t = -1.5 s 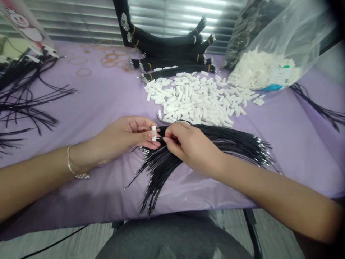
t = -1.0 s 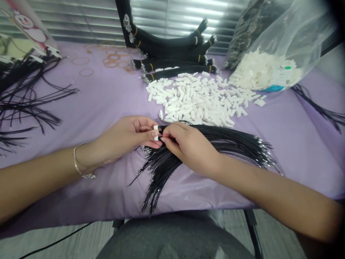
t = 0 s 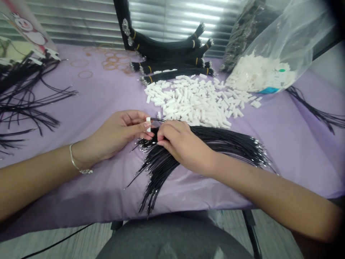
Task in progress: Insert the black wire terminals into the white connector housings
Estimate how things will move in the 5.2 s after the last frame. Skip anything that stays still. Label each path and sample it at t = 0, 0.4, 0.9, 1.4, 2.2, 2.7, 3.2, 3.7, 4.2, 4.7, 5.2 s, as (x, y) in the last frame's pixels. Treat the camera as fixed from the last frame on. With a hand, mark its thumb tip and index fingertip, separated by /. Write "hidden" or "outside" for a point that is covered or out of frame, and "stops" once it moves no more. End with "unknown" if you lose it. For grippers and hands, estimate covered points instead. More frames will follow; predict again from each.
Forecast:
white connector housing: (148, 124) (149, 125) (150, 129) (152, 133) (153, 137) (154, 137) (155, 138) (155, 136) (156, 138) (153, 131) (147, 121)
black wire with metal terminal: hidden (159, 135) (164, 127) (166, 132) (164, 134) (163, 135) (161, 135) (161, 134) (162, 135) (159, 128) (155, 119)
left hand: (153, 124)/(152, 123) (154, 125)/(153, 125) (155, 131)/(158, 129) (157, 134)/(158, 136) (157, 139)/(161, 138) (160, 139)/(164, 138) (162, 141)/(166, 139) (161, 137)/(166, 135) (162, 141)/(166, 138) (158, 131)/(160, 131) (150, 124)/(153, 120)
right hand: (161, 141)/(160, 143) (164, 137)/(163, 141) (169, 130)/(172, 137) (171, 139)/(176, 141) (171, 138)/(174, 142) (169, 142)/(173, 145) (167, 137)/(168, 142) (166, 137)/(174, 132) (164, 137)/(170, 135) (156, 161)/(151, 144) (153, 163)/(161, 127)

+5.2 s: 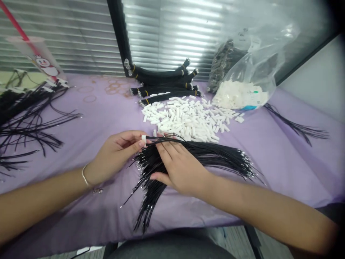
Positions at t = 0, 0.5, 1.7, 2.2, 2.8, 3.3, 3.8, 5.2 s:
right hand: (149, 178)/(156, 144) (146, 193)/(150, 149) (146, 190)/(150, 149) unknown

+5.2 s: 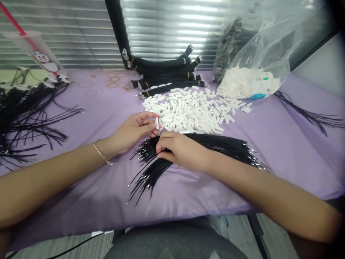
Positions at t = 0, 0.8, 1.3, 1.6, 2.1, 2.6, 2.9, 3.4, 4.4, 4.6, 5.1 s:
white connector housing: (157, 124) (156, 124) (153, 129) (152, 131) (153, 133) (153, 134) stops
left hand: (159, 126)/(162, 118) (162, 129)/(162, 127) (154, 132)/(160, 124) (154, 131)/(160, 125) (156, 135)/(161, 127) (156, 136)/(160, 129) (158, 138)/(160, 131) (160, 139)/(160, 134) stops
right hand: (159, 155)/(160, 156) (162, 149)/(158, 152) (164, 139)/(169, 145) (169, 135)/(174, 140) (170, 135)/(176, 142) (170, 137)/(177, 143) (170, 139)/(176, 146) (169, 142)/(172, 148) (168, 140)/(174, 149) (165, 140)/(170, 150) (164, 139)/(168, 148)

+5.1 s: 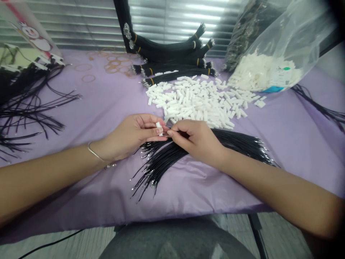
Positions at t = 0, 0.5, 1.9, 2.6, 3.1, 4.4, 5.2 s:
white connector housing: (160, 129) (154, 119) (158, 124) (156, 119) stops
black wire with metal terminal: (166, 132) (162, 123) (165, 129) hidden hidden hidden hidden
left hand: (167, 131)/(167, 128) (159, 120)/(161, 111) (163, 128)/(164, 120) (162, 121)/(162, 116) (162, 122)/(162, 118) (161, 121)/(162, 115) (162, 121)/(163, 115)
right hand: (170, 132)/(174, 142) (165, 143)/(164, 145) (175, 132)/(174, 136) (160, 148)/(159, 148) (157, 152)/(158, 154) (161, 139)/(160, 143) (170, 133)/(167, 135)

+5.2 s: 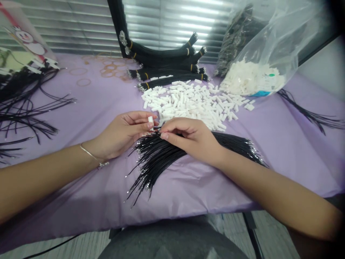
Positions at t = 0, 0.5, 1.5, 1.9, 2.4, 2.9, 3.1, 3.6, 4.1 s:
white connector housing: (151, 123) (152, 124) (154, 129) (154, 130) (155, 135) (156, 134) (156, 134) (156, 136) (154, 126)
black wire with metal terminal: (160, 132) (166, 119) (165, 128) (164, 129) (162, 132) (162, 132) (162, 132) (161, 132) (162, 123)
left hand: (156, 125)/(158, 118) (154, 125)/(157, 119) (159, 131)/(163, 125) (159, 133)/(163, 126) (160, 137)/(164, 131) (161, 137)/(165, 131) (161, 137)/(164, 132) (162, 139)/(165, 131) (158, 129)/(158, 121)
right hand: (164, 136)/(161, 138) (169, 125)/(165, 126) (173, 134)/(171, 138) (172, 134)/(171, 137) (169, 136)/(168, 141) (167, 135)/(167, 140) (167, 134)/(168, 141) (164, 133)/(166, 139) (157, 152)/(157, 155)

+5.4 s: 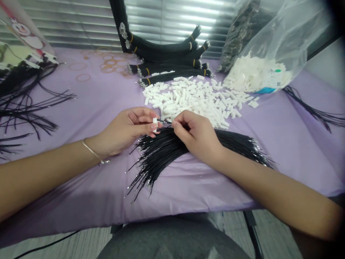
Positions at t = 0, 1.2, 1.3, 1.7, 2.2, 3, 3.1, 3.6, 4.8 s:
black wire with metal terminal: (169, 123) (165, 125) (164, 125) (164, 130) (161, 137) (159, 136) (159, 136) hidden hidden
left hand: (161, 127)/(160, 120) (157, 126)/(159, 126) (157, 124)/(159, 125) (161, 131)/(162, 122) (160, 138)/(162, 130) (161, 140)/(161, 129) (160, 139)/(161, 129) (158, 133)/(161, 126) (158, 132)/(160, 126)
right hand: (175, 124)/(177, 131) (179, 123)/(171, 122) (174, 130)/(167, 127) (168, 135)/(169, 138) (167, 141)/(168, 144) (163, 139)/(164, 142) (162, 139)/(163, 142) (155, 150)/(154, 150) (169, 133)/(170, 136)

